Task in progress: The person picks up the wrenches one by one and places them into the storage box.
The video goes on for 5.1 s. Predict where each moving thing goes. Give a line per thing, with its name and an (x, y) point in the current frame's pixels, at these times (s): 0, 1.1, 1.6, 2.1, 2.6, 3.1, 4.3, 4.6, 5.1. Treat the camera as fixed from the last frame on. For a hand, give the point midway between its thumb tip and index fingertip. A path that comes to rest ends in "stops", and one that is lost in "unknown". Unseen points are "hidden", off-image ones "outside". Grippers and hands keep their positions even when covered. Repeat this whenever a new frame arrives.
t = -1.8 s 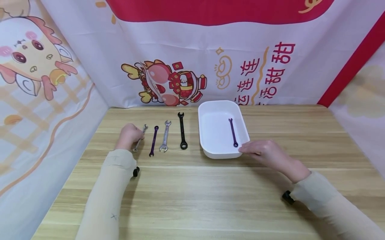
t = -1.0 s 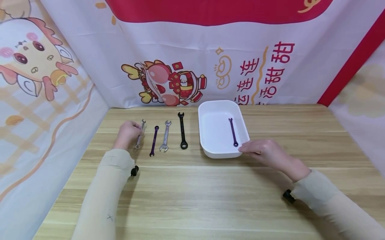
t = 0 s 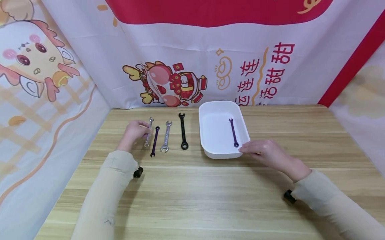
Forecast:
small silver combination wrench: (149, 132) (161, 132) (167, 132) (170, 128) (175, 127) (183, 127) (203, 122) (206, 121) (212, 121)
left hand: (148, 129) (160, 127) (167, 127) (169, 123) (173, 123) (181, 122) (201, 117) (203, 116) (209, 116)

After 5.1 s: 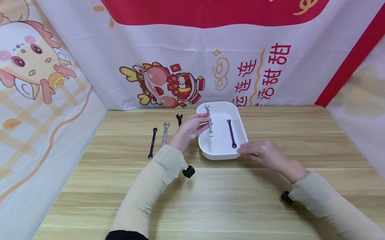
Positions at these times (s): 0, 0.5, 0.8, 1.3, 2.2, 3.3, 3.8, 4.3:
small silver combination wrench: (209, 121) (216, 123) (219, 122) (224, 123) (226, 126) (225, 133) stops
left hand: (207, 116) (214, 118) (217, 119) (222, 120) (224, 124) (223, 132) stops

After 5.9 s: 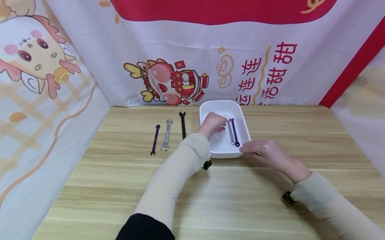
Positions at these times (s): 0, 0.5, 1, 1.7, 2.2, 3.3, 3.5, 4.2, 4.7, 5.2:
left hand: (222, 122) (214, 113) (206, 106) (186, 108) (171, 119) (165, 133) (164, 133) stops

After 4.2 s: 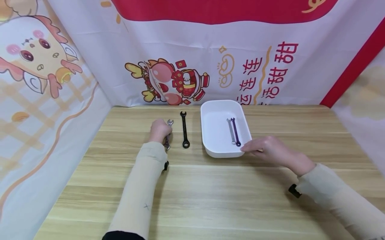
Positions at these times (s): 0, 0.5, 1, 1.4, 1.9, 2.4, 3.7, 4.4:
silver double open-end wrench: (168, 135) (169, 135) (169, 134) (170, 133) (169, 132) (169, 132) (165, 131) (166, 125)
left hand: (166, 131) (166, 130) (166, 130) (167, 129) (168, 129) (168, 129) (163, 128) (163, 119)

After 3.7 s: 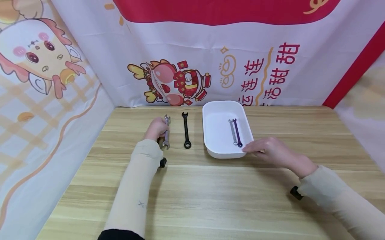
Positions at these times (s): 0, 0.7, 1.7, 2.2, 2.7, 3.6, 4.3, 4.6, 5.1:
silver double open-end wrench: (167, 131) (167, 126) (176, 124) (184, 121) (194, 120) (212, 118) (221, 116) (224, 117) (226, 124)
left hand: (165, 128) (165, 120) (173, 117) (181, 114) (191, 113) (208, 114) (217, 112) (220, 114) (224, 123)

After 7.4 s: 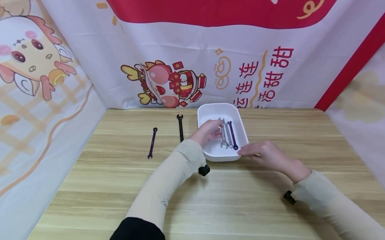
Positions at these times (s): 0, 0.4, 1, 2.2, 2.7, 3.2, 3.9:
left hand: (217, 125) (217, 125) (214, 120) (195, 112) (180, 121) (159, 128) (149, 133)

